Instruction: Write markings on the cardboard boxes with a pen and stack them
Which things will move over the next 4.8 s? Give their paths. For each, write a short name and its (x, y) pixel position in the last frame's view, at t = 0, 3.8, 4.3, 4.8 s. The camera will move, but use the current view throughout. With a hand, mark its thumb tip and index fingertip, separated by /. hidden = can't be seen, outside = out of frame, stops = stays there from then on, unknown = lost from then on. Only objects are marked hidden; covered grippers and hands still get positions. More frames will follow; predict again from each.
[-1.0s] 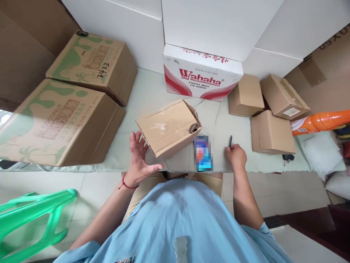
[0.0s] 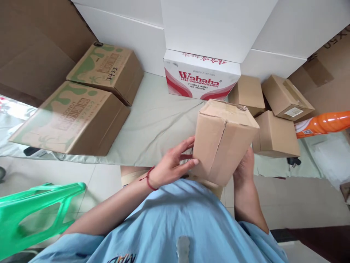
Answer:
small plain brown cardboard box: (223, 142) (247, 131) stops
green-printed coconut milk carton: (72, 119) hidden hidden (139, 148)
pen with black cap: hidden hidden (180, 121) (209, 143)
black smartphone: hidden (184, 120) (171, 113) (170, 111)
right hand: (235, 140)/(233, 138) (181, 130)/(195, 119) (169, 117)/(175, 119) (194, 140)/(192, 138)

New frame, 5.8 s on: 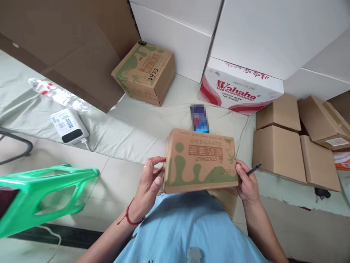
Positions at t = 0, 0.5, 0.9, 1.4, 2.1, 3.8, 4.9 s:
green-printed coconut milk carton: (200, 161) (184, 162) (188, 167) (194, 170) (215, 161) (227, 188) (208, 185)
pen with black cap: (252, 170) (251, 195) (256, 229) (276, 209) hidden (320, 224) (295, 218)
right hand: (236, 164)/(231, 160) (230, 181)/(224, 166) (228, 197)/(227, 174) (247, 189)/(241, 171) (241, 176)/(243, 187) (285, 200)/(270, 180) (261, 200)/(254, 180)

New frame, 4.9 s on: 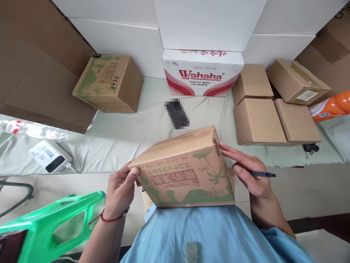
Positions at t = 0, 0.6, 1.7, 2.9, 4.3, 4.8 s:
green-printed coconut milk carton: (185, 169) (215, 153) (198, 149) (198, 151) (196, 151) (195, 149)
pen with black cap: (260, 174) (258, 180) (245, 84) (192, 115) (185, 113) (195, 106)
left hand: (138, 168)/(142, 172) (184, 144)/(183, 146) (202, 215)/(208, 174) (199, 193)/(211, 175) (198, 194)/(211, 174) (195, 194)/(211, 173)
right hand: (233, 168)/(222, 152) (241, 160)/(233, 146) (239, 115)/(226, 89) (162, 127)/(175, 135) (163, 121)/(166, 123) (174, 115)/(178, 121)

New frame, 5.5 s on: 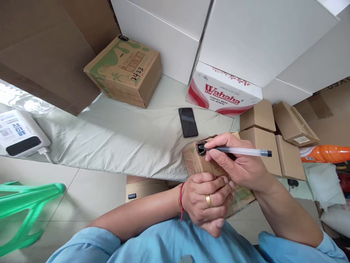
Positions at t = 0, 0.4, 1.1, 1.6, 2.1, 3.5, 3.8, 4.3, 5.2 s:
green-printed coconut milk carton: (218, 171) (217, 171) (226, 171) (251, 151) (227, 123) (229, 127) stops
pen with black cap: (238, 150) (237, 149) (284, 171) (297, 179) (249, 156) (236, 181) (253, 192) (253, 173) (258, 175)
black smartphone: (188, 122) (188, 122) (188, 122) (188, 122) (188, 122) (189, 119) (185, 123) (170, 148) (220, 192)
left hand: (222, 225)/(233, 202) (224, 224)/(231, 204) (216, 214)/(206, 173) (241, 179)/(230, 125) (232, 147)/(217, 120) (197, 130)/(183, 113) (190, 135)/(178, 113) (172, 160)/(158, 135) (215, 208)/(216, 187)
right hand: (208, 153)/(205, 151) (208, 153)/(205, 152) (278, 159)/(266, 157) (274, 166)/(289, 167) (243, 147)/(250, 145) (234, 179)/(231, 174) (250, 190)/(250, 184) (255, 177)/(259, 172) (231, 198)/(207, 185)

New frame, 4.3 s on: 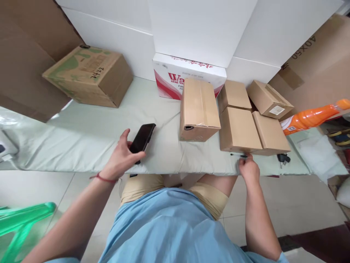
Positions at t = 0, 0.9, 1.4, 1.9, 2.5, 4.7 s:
green-printed coconut milk carton: (199, 110) (199, 110) (199, 110) (198, 110) (200, 110) (197, 97)
black smartphone: (142, 140) (183, 168) (208, 174) (223, 143) (230, 134) (193, 138)
left hand: (143, 151)/(128, 130) (186, 189)/(170, 159) (177, 166)/(172, 150) (190, 138)/(178, 122) (186, 136)/(177, 122) (188, 138)/(193, 130)
right hand: (242, 159)/(246, 154) (197, 173)/(174, 167) (222, 173)/(198, 160) (235, 146)/(219, 131) (247, 137)/(228, 124) (209, 134)/(181, 133)

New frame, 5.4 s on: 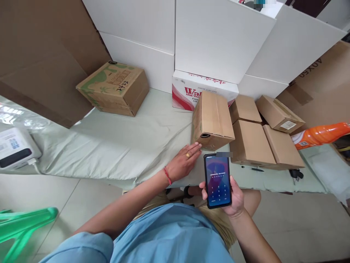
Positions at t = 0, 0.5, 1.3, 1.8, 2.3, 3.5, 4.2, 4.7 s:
green-printed coconut milk carton: (212, 121) (212, 121) (212, 120) (242, 125) (272, 119) (265, 115) (268, 106) (261, 104)
black smartphone: (218, 180) (154, 163) (144, 159) stops
left hand: (192, 159)/(203, 152) (117, 178)/(121, 175) (190, 134)/(196, 129) (244, 203)/(245, 172) (271, 175)/(287, 151) (208, 169)/(211, 167) (180, 180)/(178, 186) (102, 110)/(83, 103)
right hand: (229, 174)/(206, 179) (159, 150)/(146, 163) (215, 148)/(219, 141) unknown

